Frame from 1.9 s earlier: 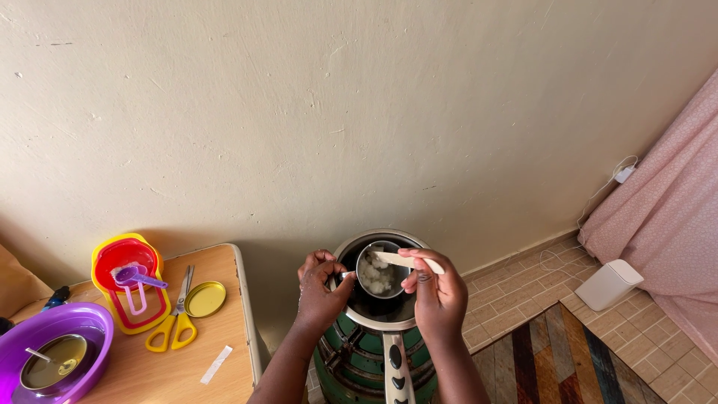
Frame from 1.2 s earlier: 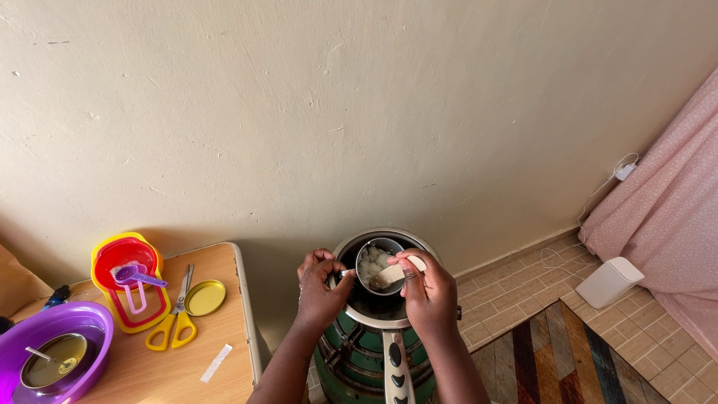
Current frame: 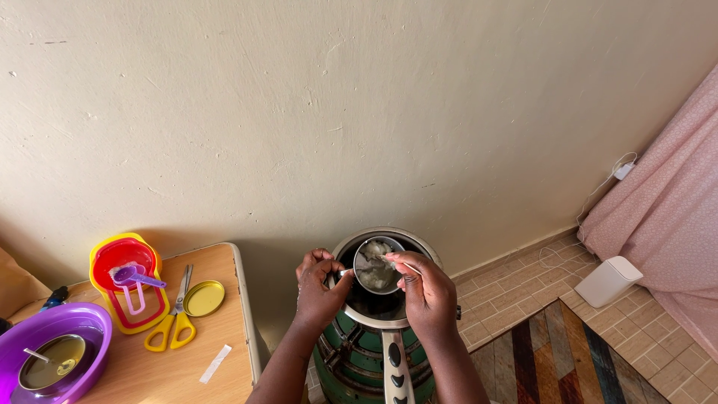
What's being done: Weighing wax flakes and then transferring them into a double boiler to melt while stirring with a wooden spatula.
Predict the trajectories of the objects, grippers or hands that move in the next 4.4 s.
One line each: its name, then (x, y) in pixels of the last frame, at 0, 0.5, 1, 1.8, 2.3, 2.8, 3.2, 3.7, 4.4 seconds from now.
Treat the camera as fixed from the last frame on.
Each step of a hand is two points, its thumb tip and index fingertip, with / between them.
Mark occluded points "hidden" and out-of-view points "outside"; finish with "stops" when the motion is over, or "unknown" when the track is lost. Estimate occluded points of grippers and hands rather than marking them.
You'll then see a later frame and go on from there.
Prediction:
right hand: (400, 269)/(397, 257) (405, 268)/(401, 256) (422, 263)/(419, 251) (403, 269)/(396, 257) (402, 269)/(394, 257) (400, 271)/(395, 258) (413, 264)/(408, 254) (444, 253)/(440, 243) (413, 258)/(412, 248)

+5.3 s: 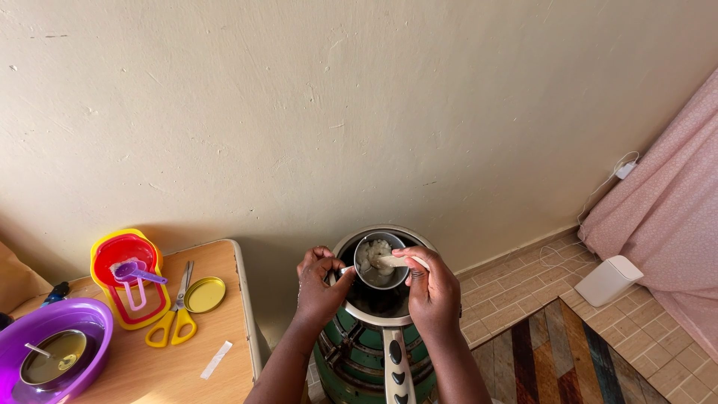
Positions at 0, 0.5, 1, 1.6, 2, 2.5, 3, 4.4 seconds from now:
right hand: (413, 267)/(405, 252) (429, 259)/(432, 248) (407, 260)/(405, 253) (408, 259)/(413, 260) (407, 260)/(412, 257) (412, 263)/(417, 259) (433, 259)/(436, 250) (399, 269)/(394, 263)

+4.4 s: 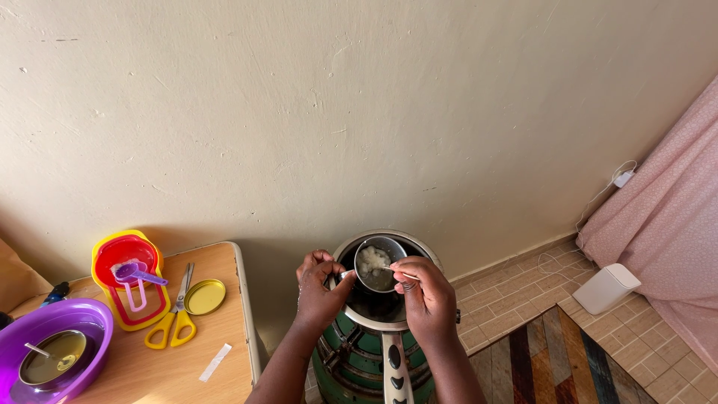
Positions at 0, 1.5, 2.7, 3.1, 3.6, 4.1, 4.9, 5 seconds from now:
flat wooden spatula: (398, 272) (402, 276) (406, 267) (402, 274) (401, 272) (399, 267) (413, 264) (411, 265)
right hand: (400, 275)/(395, 269) (410, 269)/(406, 263) (426, 265)/(420, 256) (414, 266)/(409, 260) (409, 272)/(403, 262) (403, 274)/(397, 265) (437, 262)/(432, 252) (438, 260)/(433, 250)

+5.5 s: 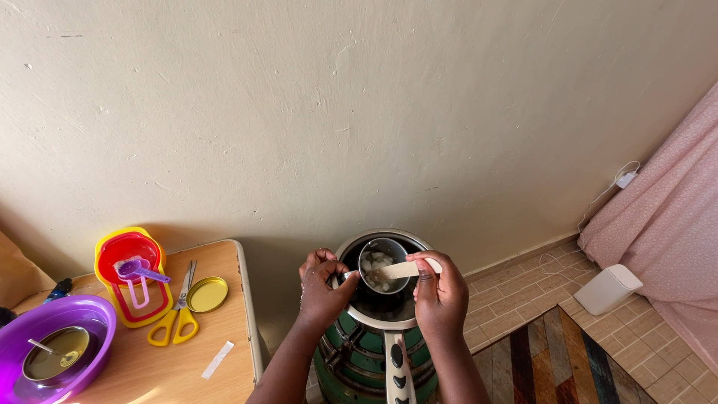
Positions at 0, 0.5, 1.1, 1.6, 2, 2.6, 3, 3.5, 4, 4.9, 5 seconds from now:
right hand: (421, 265)/(414, 260) (409, 274)/(403, 261) (407, 277)/(403, 265) (413, 272)/(410, 266) (425, 269)/(426, 261) (416, 264)/(414, 243) (416, 276)/(407, 260) (403, 271)/(406, 270) (431, 264)/(428, 258) (411, 269)/(405, 262) (411, 269)/(406, 263)

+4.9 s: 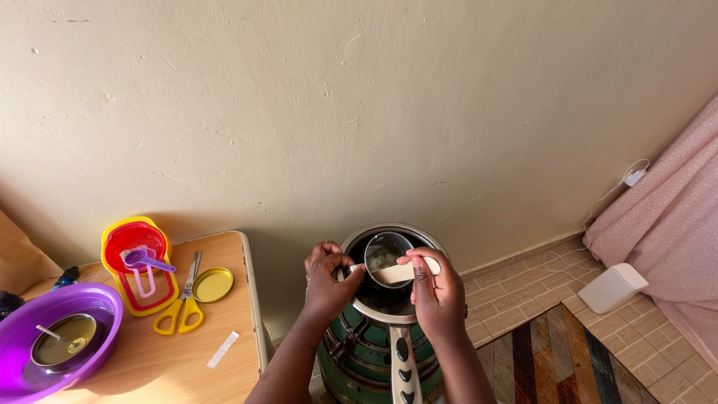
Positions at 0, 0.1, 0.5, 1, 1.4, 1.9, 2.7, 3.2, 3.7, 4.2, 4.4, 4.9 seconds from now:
flat wooden spatula: (406, 272) (405, 272) (407, 271) (407, 271) (405, 267) (404, 258) (413, 243) (405, 250) (406, 245) (413, 247) (410, 250) (403, 248)
left hand: (362, 271)/(353, 277) (362, 271)/(353, 277) (362, 270)/(353, 276) (362, 269)/(354, 275) (363, 262)/(353, 268) (362, 254)/(352, 258) stops
right hand: (416, 264)/(411, 256) (417, 264)/(411, 257) (417, 263)/(411, 258) (416, 262)/(412, 257) (420, 255)/(409, 252) (416, 244)/(406, 244) (437, 240)/(425, 234) (423, 239)/(415, 233) (417, 240)/(407, 240) (444, 236)/(435, 232) (434, 237)/(426, 235) (412, 241)/(403, 240)

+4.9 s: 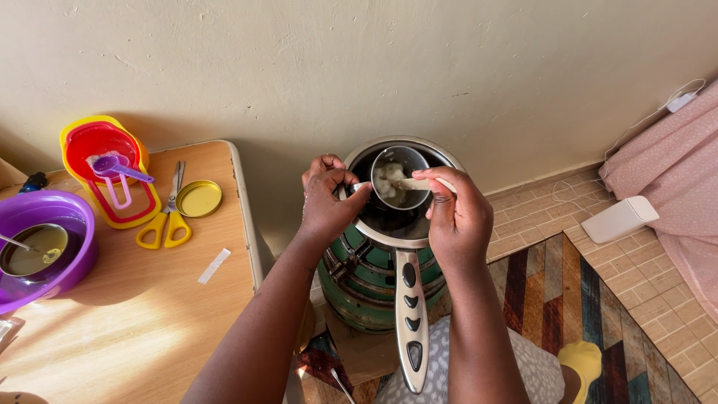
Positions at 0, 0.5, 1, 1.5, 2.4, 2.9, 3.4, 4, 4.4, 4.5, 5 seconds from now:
flat wooden spatula: (425, 185) (424, 186) (442, 182) (429, 192) (432, 180) (440, 174) (437, 176) (437, 191) (428, 193) (426, 189) (443, 182)
right hand: (438, 177)/(426, 176) (434, 182)/(422, 179) (481, 177)/(470, 169) (448, 177)/(437, 179) (468, 179)/(462, 166) (466, 176)/(479, 168) (449, 171)/(456, 174) (458, 172)/(445, 177) (462, 175)/(443, 181) (461, 176)/(443, 177) (468, 179)/(453, 179)

